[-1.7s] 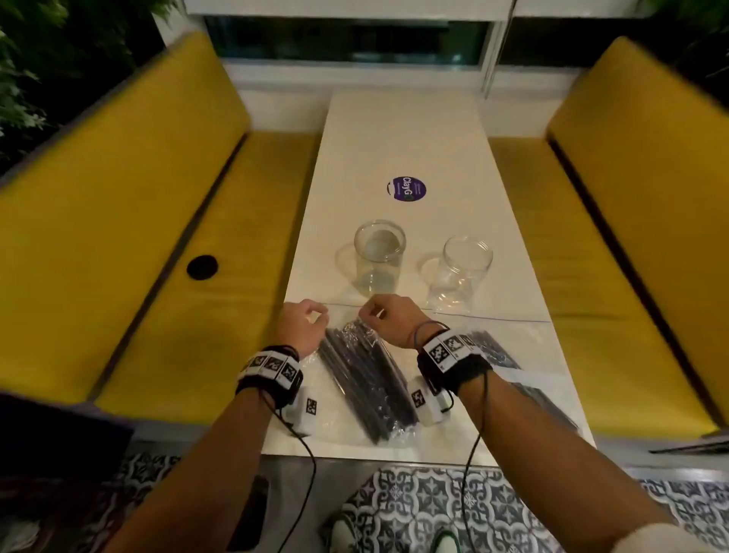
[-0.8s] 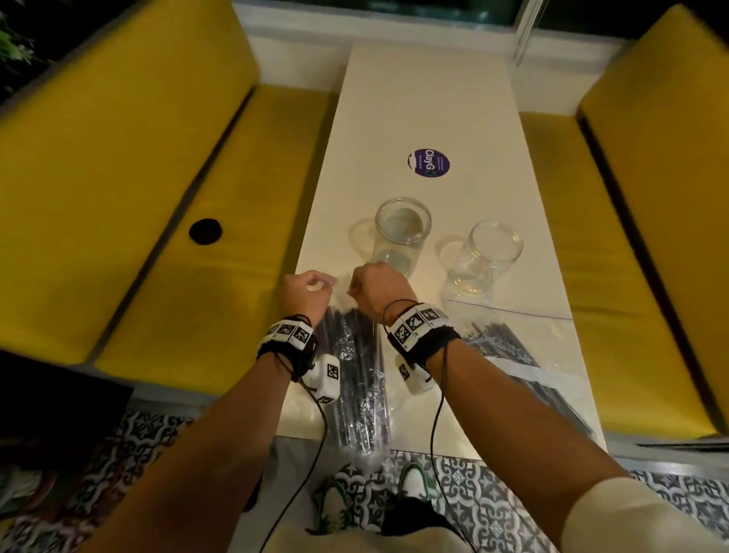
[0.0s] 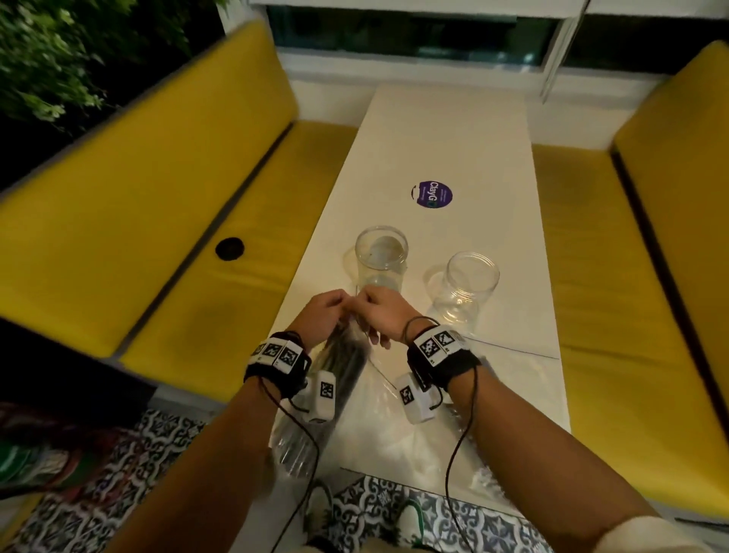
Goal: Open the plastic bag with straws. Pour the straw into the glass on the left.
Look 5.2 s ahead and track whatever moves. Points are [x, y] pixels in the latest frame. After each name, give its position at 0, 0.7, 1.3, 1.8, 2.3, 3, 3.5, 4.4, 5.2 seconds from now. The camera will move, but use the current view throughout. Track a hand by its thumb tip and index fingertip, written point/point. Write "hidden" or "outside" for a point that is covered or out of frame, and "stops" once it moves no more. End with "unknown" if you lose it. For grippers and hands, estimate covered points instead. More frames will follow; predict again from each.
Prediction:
clear zip bag: [338, 385] [339, 365] [332, 336] [338, 345] [324, 337] [327, 330] [326, 337] [338, 343] [334, 361]
bundle of thick black wrapped straws: [325, 390] [323, 369] [320, 346] [318, 354] [317, 351] [325, 341] [329, 348] [341, 347] [334, 352]
left hand: [348, 307]/[354, 316] [357, 303]/[353, 315] [311, 277]/[308, 295] [338, 302]/[337, 317] [326, 302]/[331, 308] [308, 289]/[304, 313] [286, 250]/[305, 279] [311, 291]/[317, 272] [340, 305]/[343, 289]
right hand: [345, 295]/[359, 313] [372, 277]/[377, 295] [383, 291]/[386, 301] [348, 307]/[352, 310] [350, 299]/[351, 312] [354, 290]/[359, 293] [320, 359]/[336, 297] [339, 340]/[363, 272] [373, 273]/[363, 299]

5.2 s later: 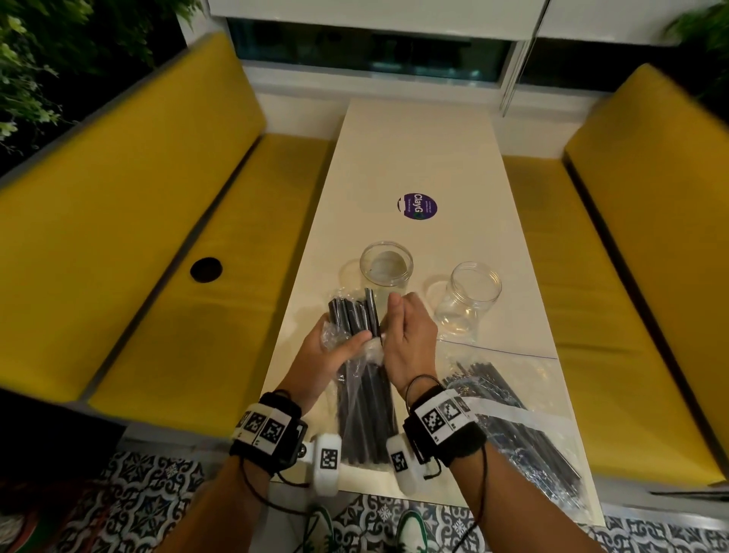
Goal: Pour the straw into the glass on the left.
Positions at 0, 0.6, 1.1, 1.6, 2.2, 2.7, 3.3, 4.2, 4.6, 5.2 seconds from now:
clear zip bag: [363, 388] [360, 390] [368, 387] [353, 386] [306, 328] [347, 313] [446, 252] [444, 242] [430, 231] [419, 225]
bundle of thick black wrapped straws: [362, 379] [356, 377] [365, 381] [352, 368] [309, 316] [348, 313] [422, 260] [438, 254] [426, 243] [422, 238]
left hand: [366, 329]/[361, 312] [357, 326]/[356, 331] [370, 333]/[381, 326] [352, 317]/[360, 318] [284, 273]/[297, 286] [317, 301]/[322, 296] [335, 297]/[351, 300] [411, 284]/[378, 236] [413, 287]/[376, 243] [413, 286]/[377, 248]
right hand: [396, 294]/[386, 321] [374, 316]/[366, 304] [375, 310]/[373, 326] [363, 309]/[366, 319] [363, 309]/[359, 302] [390, 285]/[413, 275] [486, 231]/[504, 225] [499, 218]/[501, 213] [481, 188]/[483, 186] [477, 180]/[485, 176]

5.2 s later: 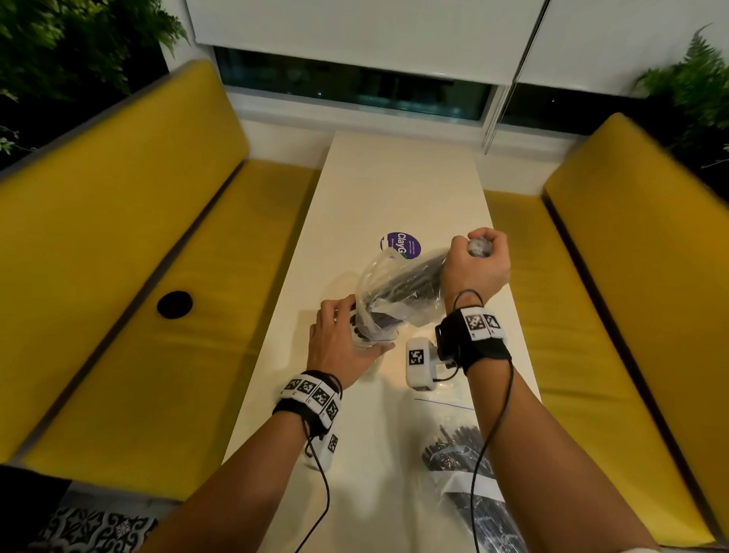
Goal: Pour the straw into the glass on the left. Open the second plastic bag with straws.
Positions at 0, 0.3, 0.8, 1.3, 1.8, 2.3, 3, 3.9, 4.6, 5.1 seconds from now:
clear zip bag: [401, 291] [398, 293] [373, 288] [368, 295] [376, 270] [372, 303] [330, 446] [325, 416] stops
bundle of thick black wrapped straws: [404, 291] [401, 292] [380, 283] [374, 295] [366, 315] stops
clear zip bag with white label strip: [465, 479] [465, 479] [465, 479] [465, 479] [465, 479] [465, 479] [465, 479] [480, 505] outside outside
bundle of thin black wrapped straws: [473, 488] [473, 488] [473, 488] [473, 488] [473, 488] [473, 488] [473, 488] [478, 512] outside outside
left hand: [394, 347]/[357, 302] [397, 347]/[356, 306] [396, 346]/[350, 302] [389, 348]/[348, 308] [389, 347]/[346, 308] [299, 320]/[302, 303] [318, 449]/[322, 417] [442, 403]/[445, 407] [466, 406]/[475, 425] [471, 418]/[467, 436]
right hand: [462, 239]/[471, 236] [450, 238]/[453, 235] [379, 250]/[393, 222] [363, 251]/[376, 242] [404, 265]/[413, 230] [416, 296]/[447, 258] [340, 446]/[334, 434] [475, 410]/[472, 406] [467, 458]/[486, 459] [480, 435]/[490, 451]

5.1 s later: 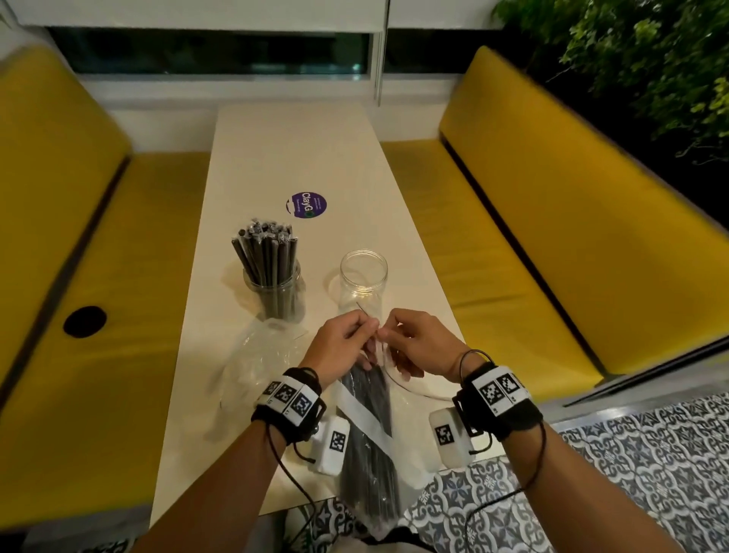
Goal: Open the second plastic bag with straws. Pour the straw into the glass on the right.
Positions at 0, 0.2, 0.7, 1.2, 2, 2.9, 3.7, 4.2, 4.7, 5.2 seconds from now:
clear zip bag with white label strip: [376, 424] [383, 420] [398, 394] [408, 373] [380, 341] [375, 341] [368, 306] [367, 300] [362, 314] [361, 321]
bundle of thin black wrapped straws: [368, 439] [369, 441] [380, 416] [380, 388] [362, 371] [380, 355] [376, 318] [369, 303] [364, 310] [360, 318]
left hand: [373, 323]/[374, 339] [374, 323]/[377, 340] [381, 303]/[379, 330] [371, 294]/[375, 319] [383, 320]/[364, 349] [358, 304]/[360, 312] [353, 303]/[359, 288] [385, 311]/[371, 300] [377, 319]/[385, 305] [391, 316]/[393, 309]
right hand: [380, 332]/[391, 343] [392, 332]/[392, 341] [386, 303]/[385, 327] [386, 300]/[389, 326] [400, 299]/[404, 320] [423, 287]/[413, 298] [376, 341]/[401, 297] [414, 295]/[398, 305] [403, 289]/[387, 305] [378, 292]/[373, 296]

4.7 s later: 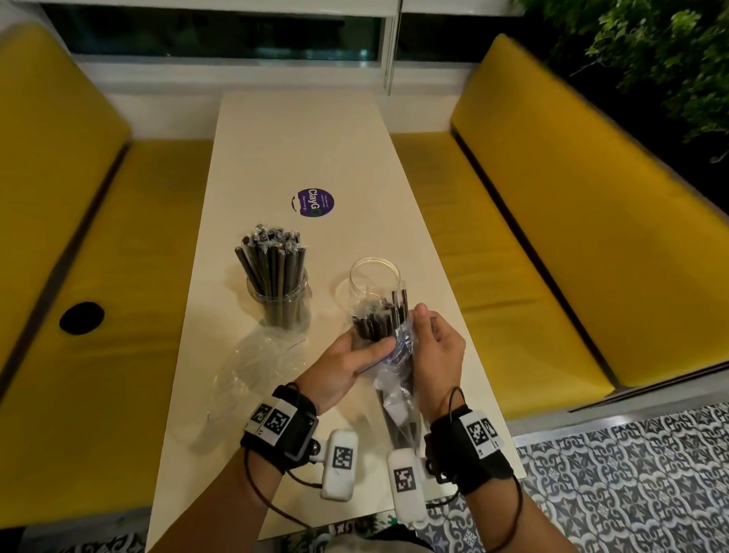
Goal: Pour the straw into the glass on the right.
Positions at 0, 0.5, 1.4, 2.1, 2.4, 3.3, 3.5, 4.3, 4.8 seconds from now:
clear zip bag with white label strip: [394, 382] [392, 389] [396, 322] [426, 303] [445, 283] [430, 254] [424, 254] [401, 246] [421, 238]
bundle of thin black wrapped straws: [390, 363] [385, 371] [372, 303] [400, 299] [421, 285] [424, 257] [419, 256] [402, 243] [419, 238]
left hand: [391, 341]/[399, 323] [408, 341]/[409, 330] [366, 257]/[365, 256] [393, 264]/[390, 269] [413, 283]/[402, 263] [396, 298]/[360, 252] [399, 298]/[356, 250] [394, 305]/[359, 263] [396, 302]/[370, 284]
right hand: [419, 307]/[402, 323] [392, 309]/[386, 313] [449, 321]/[412, 324] unknown

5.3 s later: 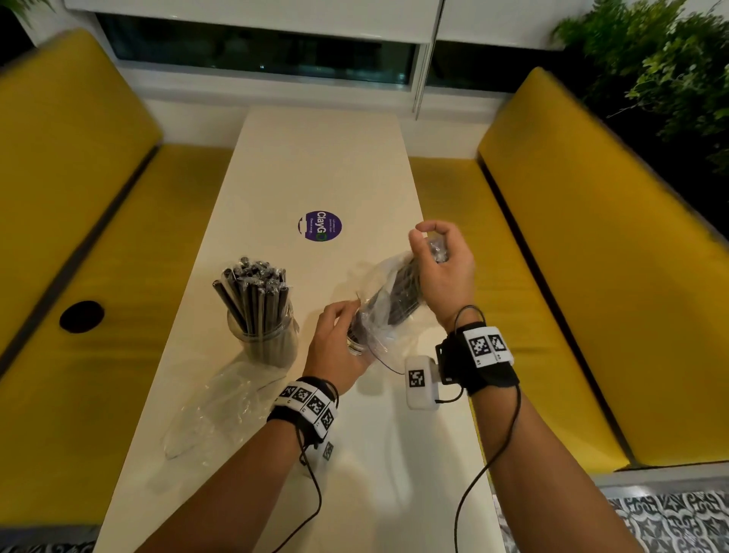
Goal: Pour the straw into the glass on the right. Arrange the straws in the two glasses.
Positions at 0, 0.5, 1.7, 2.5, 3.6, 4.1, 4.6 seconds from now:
clear zip bag with white label strip: [394, 302] [390, 308] [359, 300] [343, 352] [342, 430] [354, 437] [354, 437]
bundle of thin black wrapped straws: [396, 296] [394, 300] [363, 304] [343, 336] [343, 336] [359, 306] [357, 305]
left hand: [379, 353]/[359, 304] [387, 355]/[353, 304] [381, 357]/[331, 319] [281, 339]/[291, 341] [328, 391]/[346, 377] [388, 352]/[339, 292] [385, 347]/[352, 308]
right hand: [413, 236]/[420, 232] [412, 280]/[414, 259] [369, 257]/[381, 210] [393, 330]/[395, 289] [352, 422]/[353, 417] [358, 314]/[365, 287] [353, 295]/[377, 246]

